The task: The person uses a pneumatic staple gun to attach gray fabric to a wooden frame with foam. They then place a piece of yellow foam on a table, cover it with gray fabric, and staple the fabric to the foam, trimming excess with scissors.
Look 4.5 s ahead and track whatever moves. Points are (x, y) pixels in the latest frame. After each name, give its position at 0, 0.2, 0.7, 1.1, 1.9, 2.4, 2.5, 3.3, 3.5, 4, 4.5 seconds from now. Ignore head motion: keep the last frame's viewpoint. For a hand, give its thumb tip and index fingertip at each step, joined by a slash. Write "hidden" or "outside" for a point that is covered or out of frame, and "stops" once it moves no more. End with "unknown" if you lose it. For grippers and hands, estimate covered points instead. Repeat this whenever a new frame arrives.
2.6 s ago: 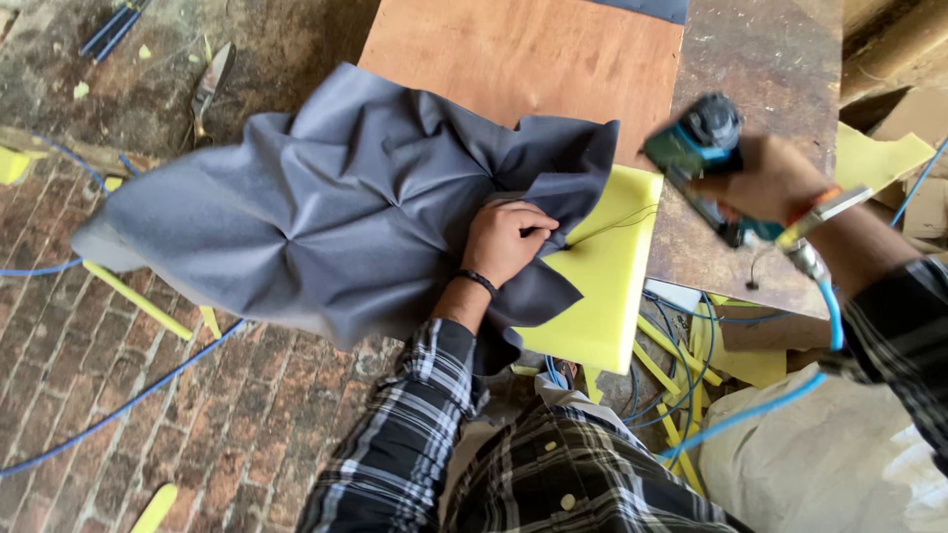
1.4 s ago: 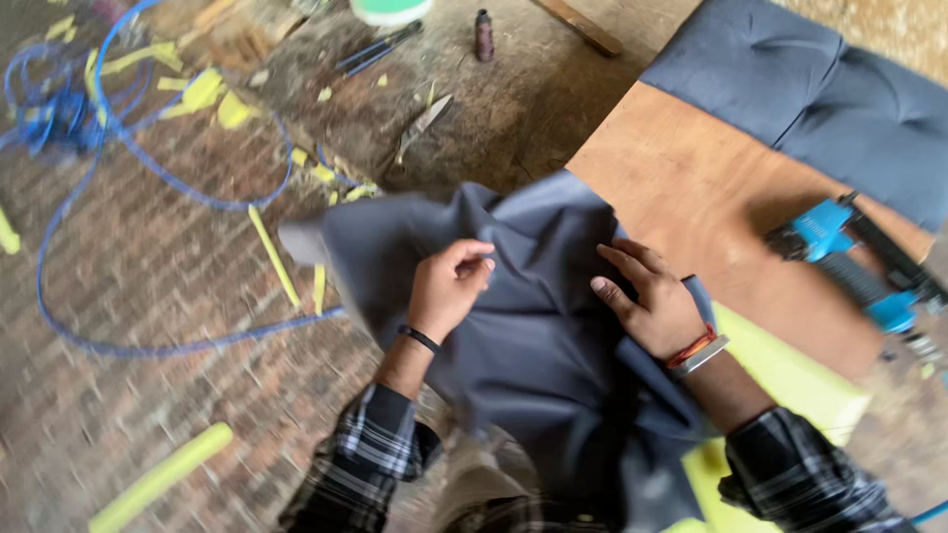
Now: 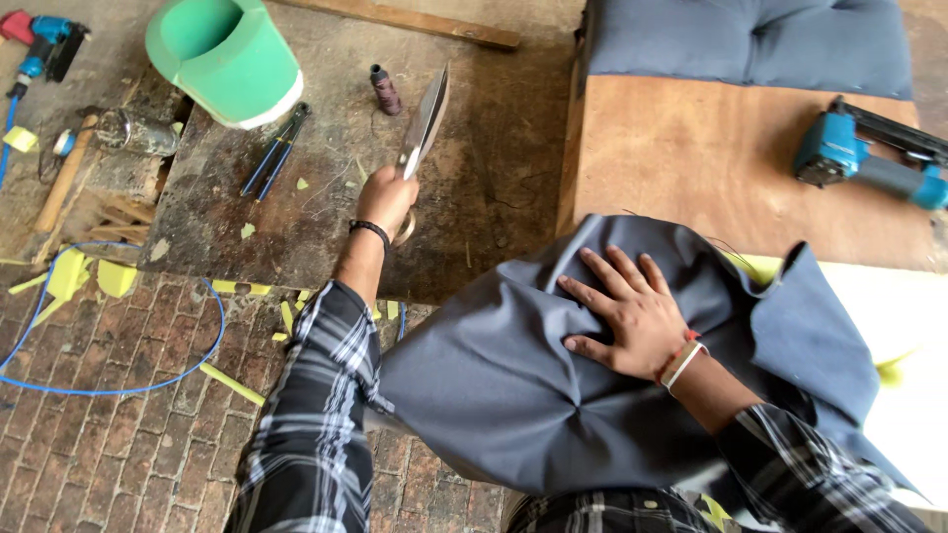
large metal scissors: (412, 155) (530, 169) (926, 402) (904, 470) (901, 455) (930, 444) (902, 374) (823, 316) (756, 375) (753, 401) (753, 390)
gray fabric sheet: (607, 363) (641, 368) (641, 368) (641, 368) (641, 368) (641, 368) (641, 368) (601, 368) (598, 365) (624, 381) (636, 380)
left hand: (414, 186)/(413, 190) (531, 208)/(526, 208) (907, 427)/(871, 394) (756, 309)/(748, 308) (785, 310)/(781, 309) (777, 256)/(775, 259) (713, 231)/(712, 233) (710, 321)/(704, 321) (678, 333)/(687, 334) (705, 261)/(700, 262) (707, 265)/(704, 265)
right hand: (569, 339)/(565, 280) (616, 306)/(615, 280) (827, 455)/(818, 423) (856, 516)/(869, 519) (850, 489)/(883, 509) (871, 480)/(894, 484) (852, 415)/(873, 421) (784, 355)/(784, 392) (761, 410)/(741, 450) (759, 433)/(742, 481) (752, 421)/(727, 463)

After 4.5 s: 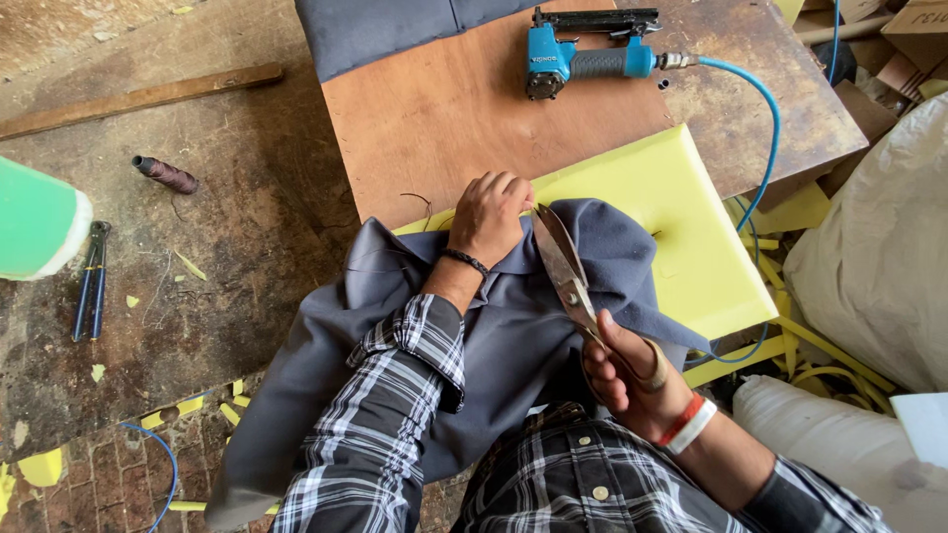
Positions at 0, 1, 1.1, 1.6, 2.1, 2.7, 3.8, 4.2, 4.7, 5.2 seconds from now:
large metal scissors: (575, 296) (577, 296) (579, 294) (581, 293) (678, 336) (724, 362) (615, 205) (457, 102) (449, 121) (449, 121)
gray fabric sheet: (467, 341) (463, 343) (463, 343) (463, 343) (463, 343) (419, 329) (462, 366) (482, 339) (465, 336) (522, 313)
thin brown thread: hidden (422, 209) (422, 206) (347, 295) hidden hidden hidden hidden hidden hidden
left hand: (527, 197)/(524, 199) (427, 208)/(416, 210) (430, 210)/(419, 214) (252, 296)/(266, 297) (438, 499)/(395, 492) (517, 253)/(504, 205) (515, 318)/(507, 294) (383, 251)/(381, 245) (437, 262)/(429, 232) (398, 229)/(388, 214)
right hand: (609, 316)/(605, 362) (592, 323)/(603, 353) (593, 321)/(602, 351) (588, 302)/(595, 330) (668, 346)/(684, 363) (714, 382)/(729, 394) (609, 228)/(629, 238) (480, 141)/(505, 136) (629, 305)/(621, 250) (763, 185)/(802, 149)

